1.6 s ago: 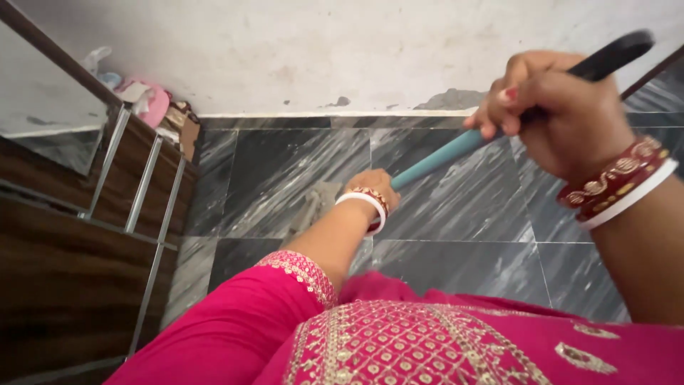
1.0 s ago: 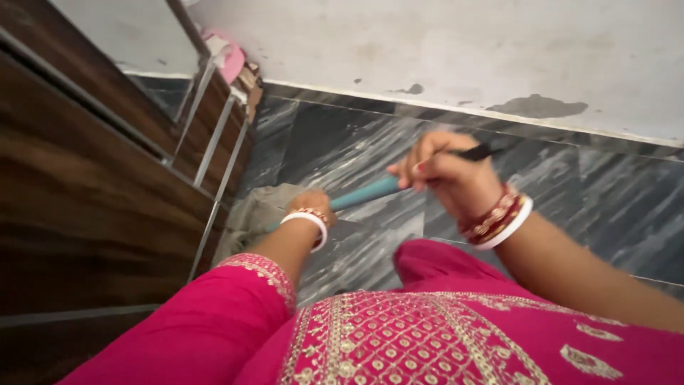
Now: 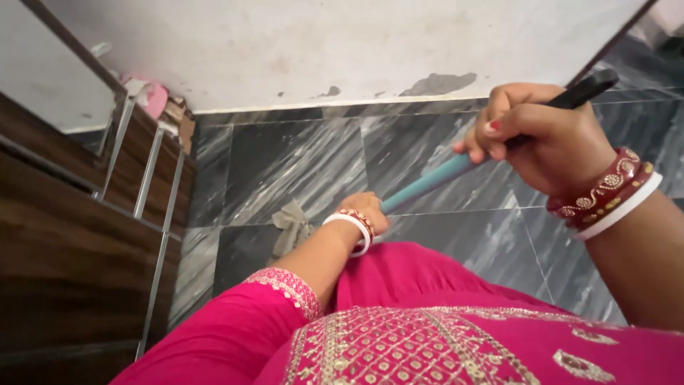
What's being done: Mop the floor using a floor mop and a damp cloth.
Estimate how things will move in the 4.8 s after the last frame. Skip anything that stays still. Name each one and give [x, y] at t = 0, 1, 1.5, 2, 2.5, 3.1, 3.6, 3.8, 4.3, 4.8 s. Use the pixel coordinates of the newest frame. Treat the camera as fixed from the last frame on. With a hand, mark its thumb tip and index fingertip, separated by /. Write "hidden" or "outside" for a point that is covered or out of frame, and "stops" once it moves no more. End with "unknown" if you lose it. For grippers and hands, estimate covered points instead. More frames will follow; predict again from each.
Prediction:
blue-handled floor mop with grey cloth: [393, 201] [240, 333] [454, 343] [342, 375] outside [517, 345] [385, 335] [326, 355] [341, 288] [429, 147]
left hand: [383, 217]/[374, 208] [251, 323]/[250, 314] [425, 324]/[416, 313] [328, 355]/[322, 345] outside/[266, 382] [454, 342]/[444, 333] [352, 339]/[347, 333] [322, 346]/[315, 340] [342, 302]/[326, 300] [421, 167]/[406, 171]
right hand: [493, 125]/[501, 138] [284, 336]/[292, 335] [653, 355]/[673, 374] outside outside outside [492, 304]/[498, 306] [390, 341]/[387, 339] [391, 251]/[382, 251] [475, 67]/[475, 70]

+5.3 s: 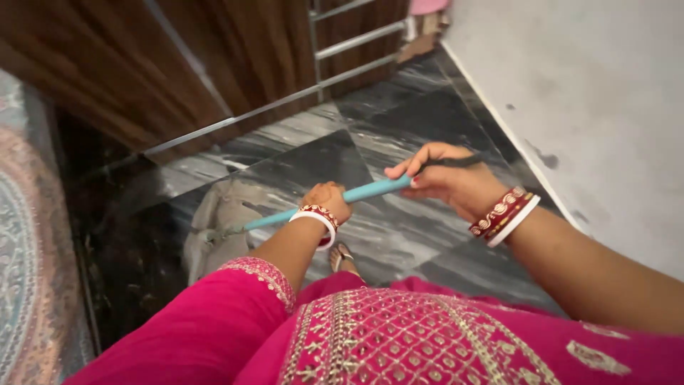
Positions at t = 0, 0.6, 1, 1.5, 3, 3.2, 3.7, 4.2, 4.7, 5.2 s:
blue-handled floor mop with grey cloth: [354, 195] [293, 124] [388, 34] outside outside outside [389, 15] outside outside [523, 17]
left hand: [347, 203]/[343, 200] [284, 150]/[284, 145] [370, 70]/[367, 70] [394, 4]/[393, 7] outside outside/[424, 3] [364, 57]/[363, 57] outside outside [482, 53]/[483, 50]
right hand: [416, 179]/[414, 173] [337, 84]/[331, 77] outside outside outside outside outside outside outside outside

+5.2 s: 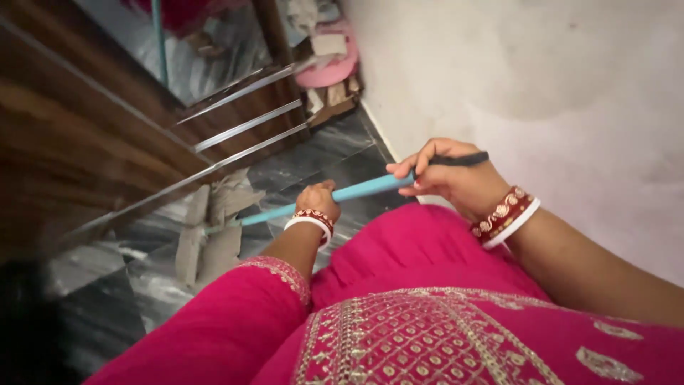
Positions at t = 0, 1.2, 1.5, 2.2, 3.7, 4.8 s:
blue-handled floor mop with grey cloth: [343, 195] [468, 231] [578, 358] outside outside outside
left hand: [330, 200]/[333, 193] [453, 220]/[446, 211] [542, 315]/[529, 299] [329, 343]/[323, 337] outside outside
right hand: [419, 173]/[423, 168] [598, 305]/[607, 309] outside outside outside outside

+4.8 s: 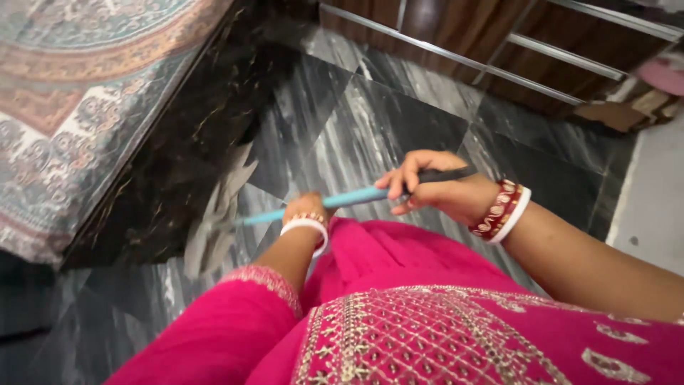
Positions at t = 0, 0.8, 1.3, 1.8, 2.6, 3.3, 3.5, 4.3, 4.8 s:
blue-handled floor mop with grey cloth: [333, 202] [537, 213] [622, 211] [330, 184] [594, 245] [549, 270] [415, 270] [599, 286] outside
left hand: [334, 207]/[318, 205] [513, 209]/[492, 194] [585, 211]/[566, 199] [325, 184]/[317, 178] [542, 236]/[518, 225] [485, 249]/[476, 241] [376, 249]/[367, 239] [538, 268]/[509, 256] outside
right hand: [410, 198]/[415, 189] outside outside [427, 163]/[434, 167] outside outside outside/[652, 301] outside outside

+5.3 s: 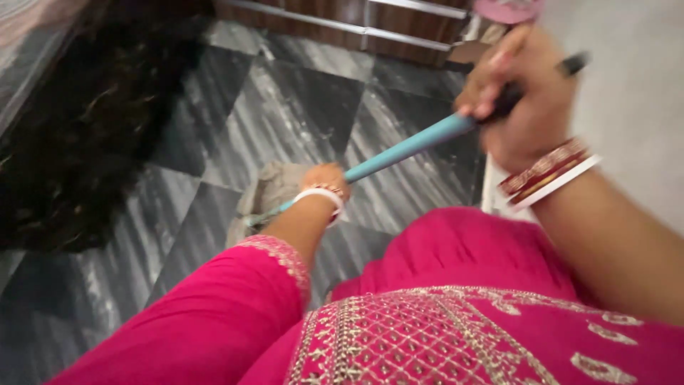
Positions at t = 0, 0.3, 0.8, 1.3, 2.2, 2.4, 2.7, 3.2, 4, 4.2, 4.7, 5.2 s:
blue-handled floor mop with grey cloth: [357, 172] [252, 224] [384, 176] [570, 162] [307, 179] [374, 217] [508, 384] [507, 325] [421, 160] [447, 208] outside [485, 270]
left hand: [339, 183]/[336, 181] [254, 230]/[243, 222] [379, 183]/[361, 181] [554, 176]/[526, 168] [313, 189]/[301, 178] [374, 216]/[360, 200] [468, 327]/[465, 315] [465, 274]/[470, 260] [407, 173]/[407, 158] [432, 216]/[431, 196] outside [469, 249]/[470, 247]
right hand: [505, 59]/[507, 79] [312, 194]/[316, 188] [539, 96]/[544, 113] outside [371, 171]/[371, 183] [507, 248]/[500, 264] outside outside [463, 186]/[463, 193] [515, 258]/[507, 265] outside [544, 363]/[535, 373]

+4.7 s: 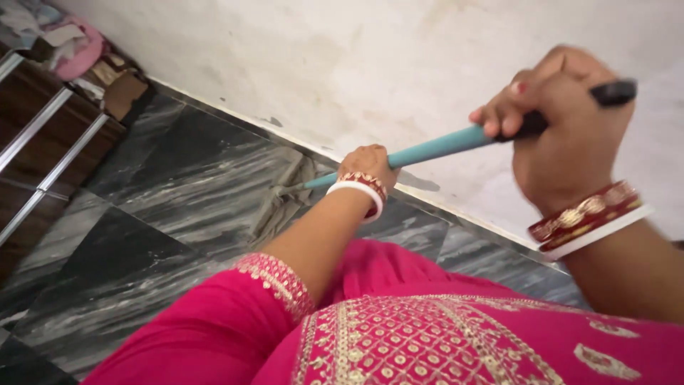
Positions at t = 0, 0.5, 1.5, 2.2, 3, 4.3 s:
blue-handled floor mop with grey cloth: [400, 159] [275, 124] [239, 97] [474, 206] [344, 156] [436, 199]
left hand: [397, 164]/[379, 163] [276, 138]/[277, 138] [246, 124]/[246, 120] [450, 207]/[432, 200] [332, 174]/[323, 166] [401, 206]/[394, 201]
right hand: [523, 89]/[524, 109] [303, 90]/[308, 97] [253, 49]/[259, 57] outside [411, 143]/[417, 147] [555, 199]/[561, 202]

